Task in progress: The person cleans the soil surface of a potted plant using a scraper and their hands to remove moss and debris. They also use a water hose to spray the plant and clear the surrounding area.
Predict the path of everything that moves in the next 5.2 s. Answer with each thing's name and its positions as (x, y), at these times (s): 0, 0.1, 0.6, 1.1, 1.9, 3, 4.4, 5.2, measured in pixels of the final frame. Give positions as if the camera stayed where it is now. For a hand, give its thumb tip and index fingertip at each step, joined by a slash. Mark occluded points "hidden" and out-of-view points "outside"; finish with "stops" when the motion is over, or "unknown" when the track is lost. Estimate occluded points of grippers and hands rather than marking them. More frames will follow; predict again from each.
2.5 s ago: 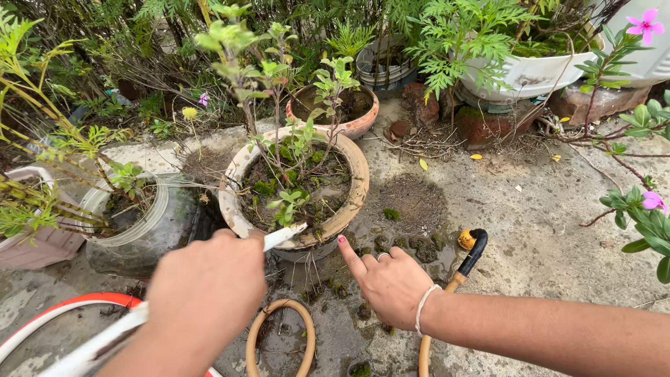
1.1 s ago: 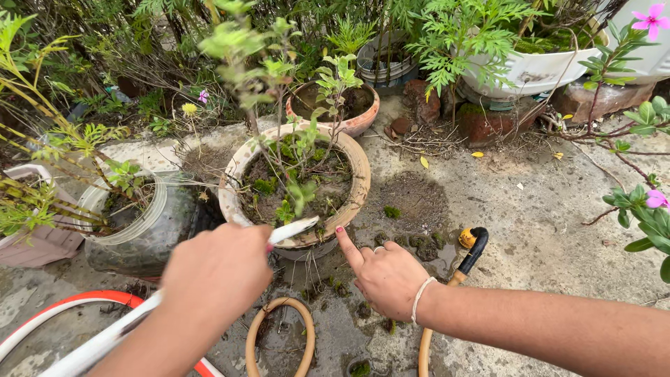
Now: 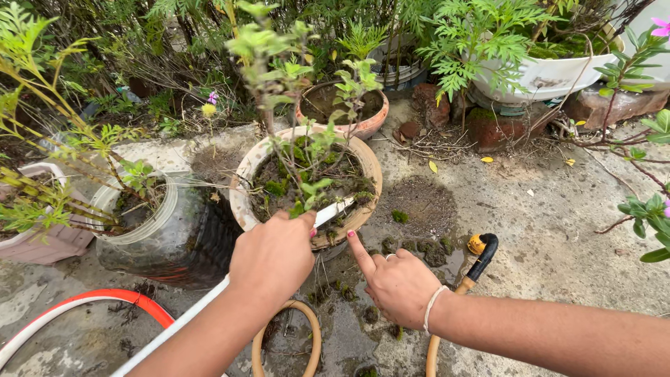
long white scraper pipe: (225, 285) (224, 284) (230, 296) (36, 295) outside (105, 345) (165, 268) (85, 299)
round beige pot with plants: (307, 188) (307, 188) (307, 188) (299, 193) (299, 196) (303, 204) stops
left hand: (295, 240)/(308, 220) (294, 238)/(307, 211) (306, 249)/(323, 211) (140, 232)/(153, 206) (116, 280)/(142, 258) (196, 280)/(216, 245) (234, 207)/(232, 170) (160, 241)/(172, 221)
right hand: (373, 291)/(355, 233) (376, 293)/(354, 237) (373, 292)/(355, 235) (367, 271)/(342, 234) (359, 253)/(361, 246) (336, 269)/(323, 249) (345, 282)/(342, 271) (350, 282)/(346, 272)

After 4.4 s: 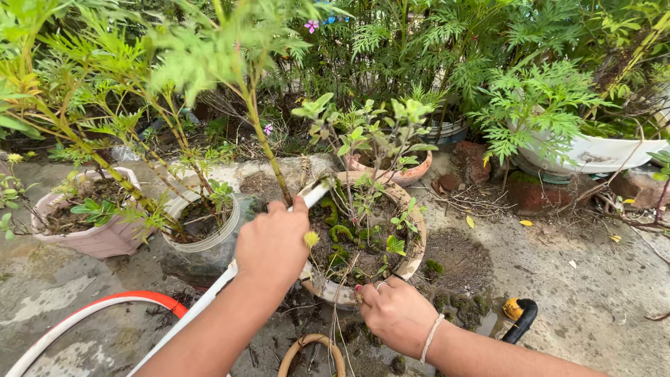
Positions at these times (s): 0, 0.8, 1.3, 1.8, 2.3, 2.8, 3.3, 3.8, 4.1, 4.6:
long white scraper pipe: (225, 278) (159, 293) (156, 299) (146, 291) (156, 310) (123, 281) (128, 258) (137, 277) (129, 230) (151, 293)
left hand: (293, 233)/(295, 199) (228, 253)/(238, 236) (261, 225)/(271, 215) (281, 228)/(292, 217) (271, 215)/(279, 199) (278, 228)/(286, 216) (274, 231)/(285, 219) (267, 211)/(282, 197) (271, 230)/(286, 220) (265, 199)/(272, 187)
right hand: (379, 321)/(376, 310) (384, 322)/(380, 311) (386, 317)/(375, 304) (388, 315)/(373, 298) (387, 314)/(370, 292) (395, 312)/(377, 296) (406, 310)/(378, 285) (404, 313)/(377, 288) (404, 313)/(378, 289) (405, 316)/(381, 292)

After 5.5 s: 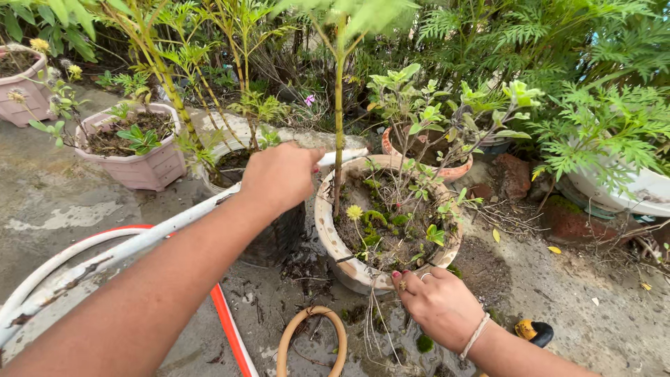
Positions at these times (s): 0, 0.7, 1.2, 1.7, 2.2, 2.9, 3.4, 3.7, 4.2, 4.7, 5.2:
long white scraper pipe: (183, 219) (187, 227) (183, 200) (183, 220) (172, 170) (169, 176) (180, 202) (182, 196) (188, 197) (200, 225) (172, 255)
left hand: (309, 173)/(320, 160) (315, 179)/(329, 167) (320, 192)/(320, 188) (308, 173)/(316, 160) (297, 193)/(310, 189) (298, 198)/(311, 192) (314, 186)/(322, 179) (319, 185)/(321, 184) (320, 188)/(329, 175) (315, 172)/(323, 158) (276, 237)/(284, 223)
right hand: (419, 305)/(401, 276) (417, 305)/(407, 290) (418, 305)/(411, 291) (417, 306)/(410, 291) (418, 307)/(412, 294) (417, 307)/(411, 293) (417, 306)/(409, 292) (418, 308)/(410, 292) (418, 307)/(408, 288) (416, 304)/(404, 286) (418, 305)/(409, 291)

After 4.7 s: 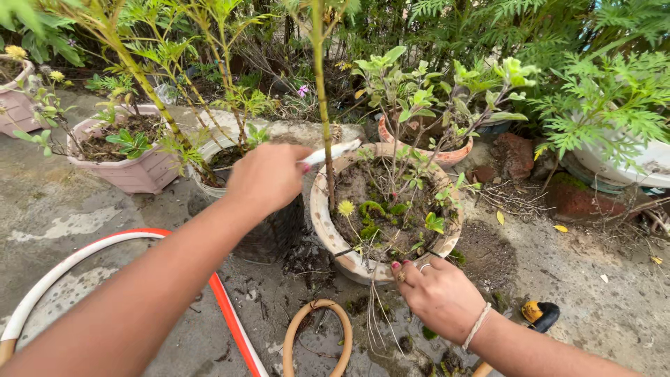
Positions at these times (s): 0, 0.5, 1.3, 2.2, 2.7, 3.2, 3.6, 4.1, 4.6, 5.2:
long white scraper pipe: (188, 228) (156, 262) (189, 273) (219, 273) (224, 264) (233, 274) (234, 268) (184, 257) (116, 238) (177, 252)
left hand: (303, 166)/(311, 151) (263, 236)/(272, 221) (308, 229)/(318, 217) (351, 235)/(360, 221) (344, 251)/(349, 234) (354, 235)/(357, 225) (372, 221)/(373, 219) (287, 228)/(295, 214) (232, 219)/(245, 206) (299, 206)/(305, 202)
right hand: (415, 293)/(402, 275) (417, 294)/(408, 280) (416, 295)/(408, 283) (414, 295)/(408, 282) (415, 296)/(410, 280) (417, 296)/(410, 279) (416, 296)/(409, 278) (418, 292)/(390, 260) (434, 292)/(397, 262) (429, 295)/(403, 268)

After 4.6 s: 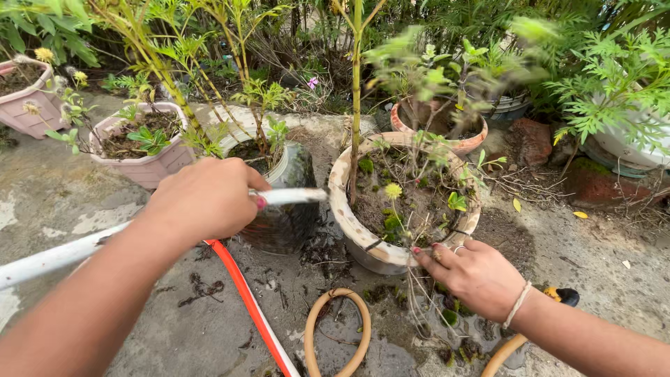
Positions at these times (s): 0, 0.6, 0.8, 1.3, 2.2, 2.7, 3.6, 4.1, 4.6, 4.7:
long white scraper pipe: (147, 224) (202, 238) (217, 238) (201, 212) (175, 197) (184, 243) (201, 186) (226, 213) (208, 226) (224, 215)
left hand: (254, 206)/(266, 193) (317, 193)/(322, 189) (316, 179)/(322, 157) (320, 186)/(336, 173) (303, 191)/(318, 185) (322, 176)/(325, 170) (346, 176)/(356, 165) (334, 159)/(340, 147) (342, 148)/(347, 134) (342, 141)/(347, 125)
right hand: (453, 276)/(415, 248) (447, 279)/(421, 254) (444, 277)/(422, 254) (450, 282)/(424, 256) (448, 281)/(424, 258) (449, 283)/(423, 258) (450, 286)/(421, 256) stops

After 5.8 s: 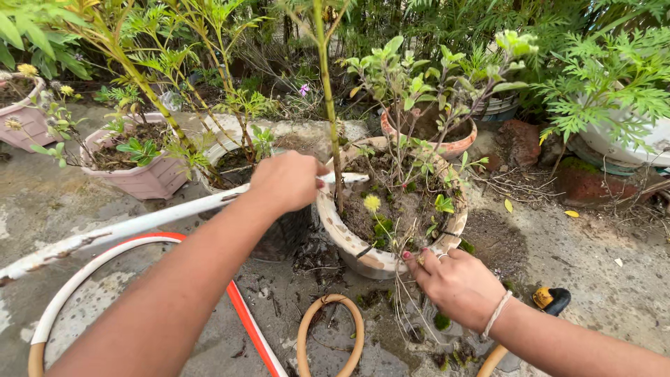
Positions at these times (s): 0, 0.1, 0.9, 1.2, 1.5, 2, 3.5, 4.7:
long white scraper pipe: (183, 210) (184, 210) (187, 211) (194, 201) (189, 218) (187, 216) (210, 217) (215, 196)
left hand: (321, 187)/(327, 174) (321, 184)/(328, 178) (317, 185)/(324, 172) (330, 159)/(343, 148) (312, 176)/(323, 161) (329, 176)/(337, 171) (339, 163)/(355, 148) (336, 181)/(344, 169)
right hand: (439, 284)/(410, 256) (437, 284)/(410, 257) (439, 279)/(413, 252) (473, 267)/(452, 256) (488, 271)/(460, 266) (485, 267)/(468, 260) (483, 274)/(463, 267) (482, 276)/(470, 270)

